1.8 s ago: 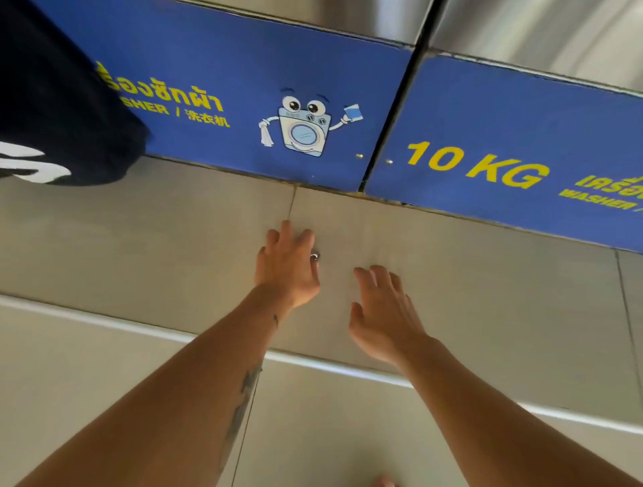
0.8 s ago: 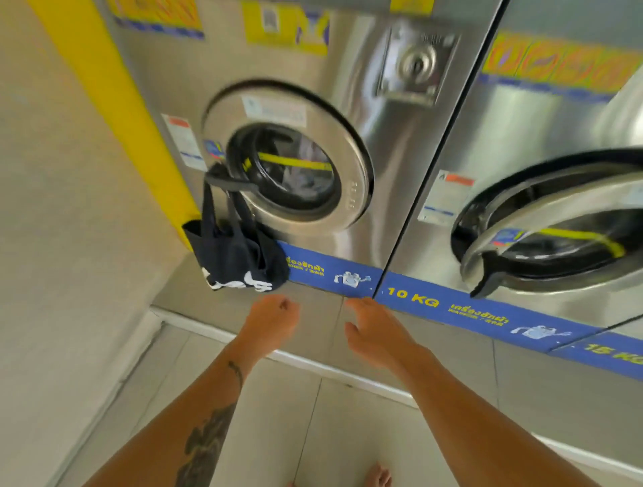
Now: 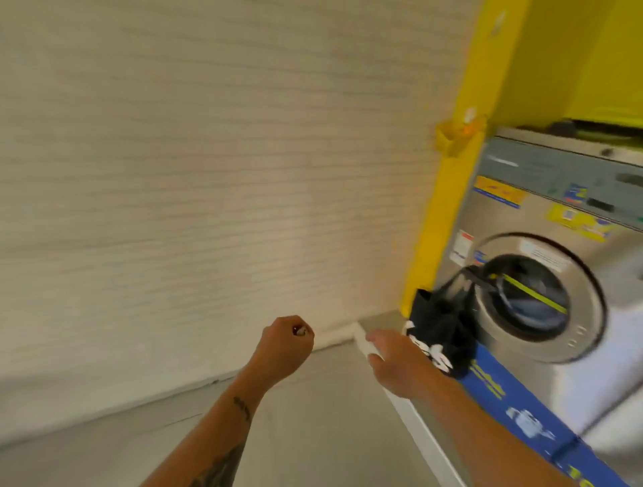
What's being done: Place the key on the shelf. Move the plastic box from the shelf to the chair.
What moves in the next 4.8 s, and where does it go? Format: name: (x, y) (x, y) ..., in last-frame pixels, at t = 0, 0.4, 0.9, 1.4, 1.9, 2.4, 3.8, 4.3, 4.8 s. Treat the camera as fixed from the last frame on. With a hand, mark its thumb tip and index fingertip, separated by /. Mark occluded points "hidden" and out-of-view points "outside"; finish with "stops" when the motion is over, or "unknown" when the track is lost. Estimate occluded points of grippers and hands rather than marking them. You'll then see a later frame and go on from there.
small bunch of metal keys: (299, 329) outside outside outside hidden hidden hidden outside outside
left hand: (305, 336)/(315, 342) outside outside outside unknown
right hand: (371, 351)/(365, 334) (92, 371)/(97, 347) outside outside outside outside outside outside outside

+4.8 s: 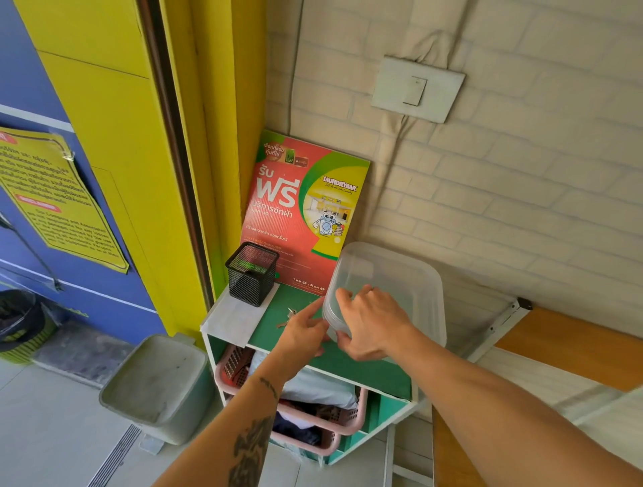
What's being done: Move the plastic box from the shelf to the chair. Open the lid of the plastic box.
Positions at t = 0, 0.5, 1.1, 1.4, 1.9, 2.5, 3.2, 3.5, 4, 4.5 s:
clear plastic box lid: (388, 295) (392, 290) (387, 299) (387, 297) (464, 294) (576, 452) (508, 482) (519, 479) stops
left hand: (327, 323)/(333, 298) (324, 323)/(327, 296) (354, 284)/(344, 261) (371, 298)/(354, 269) (456, 319)/(432, 277) (566, 455)/(538, 412) outside/(479, 456) (515, 465)/(499, 443) (570, 413)/(562, 400) (381, 331)/(397, 326)
right hand: (341, 332)/(349, 302) (349, 309)/(358, 280) (426, 309)/(451, 290) (417, 302)/(436, 287) (513, 322)/(534, 297) outside/(619, 467) outside outside/(554, 480) (572, 406)/(562, 374) (429, 355)/(435, 318)

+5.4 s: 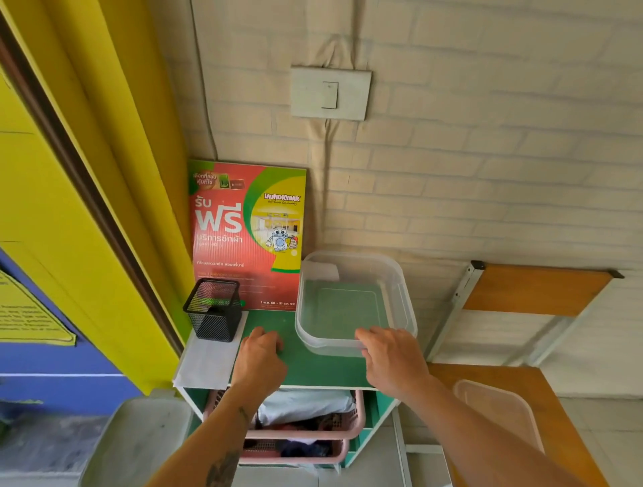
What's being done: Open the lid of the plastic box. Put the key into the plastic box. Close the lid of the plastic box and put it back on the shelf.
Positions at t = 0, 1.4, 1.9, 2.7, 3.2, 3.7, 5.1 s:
clear plastic box lid: (499, 417) (499, 417) (499, 417) (502, 425) (518, 428) (583, 358) (355, 292)
left hand: (269, 358)/(280, 346) (393, 300)/(409, 298) (533, 388)/(529, 375) (496, 446)/(476, 413) (503, 427)/(487, 401) (553, 347)/(539, 320) (323, 292)/(315, 268)
right hand: (367, 358)/(363, 354) (429, 340)/(424, 310) (572, 424)/(564, 398) (520, 453)/(527, 430) (533, 437)/(544, 425) (617, 359)/(626, 339) (379, 290)/(391, 272)

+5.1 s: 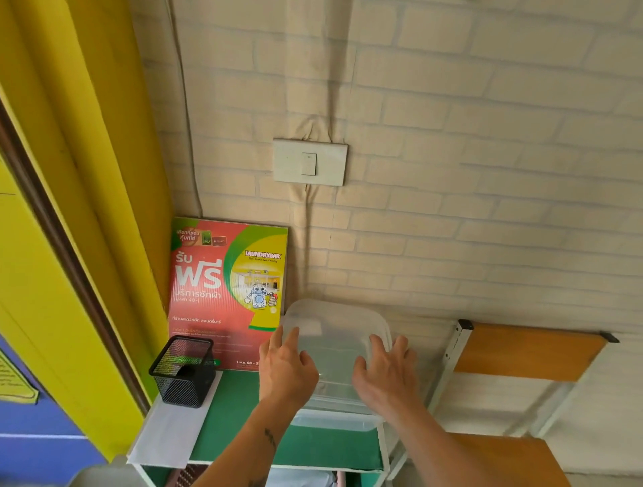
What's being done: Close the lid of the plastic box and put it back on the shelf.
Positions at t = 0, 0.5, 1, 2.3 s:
left hand: (300, 354)/(293, 326) (297, 359)/(291, 330) (297, 364)/(290, 335) (324, 354)/(313, 322)
right hand: (359, 353)/(372, 333) (355, 359)/(372, 337) (353, 365)/(371, 340) (344, 364)/(359, 329)

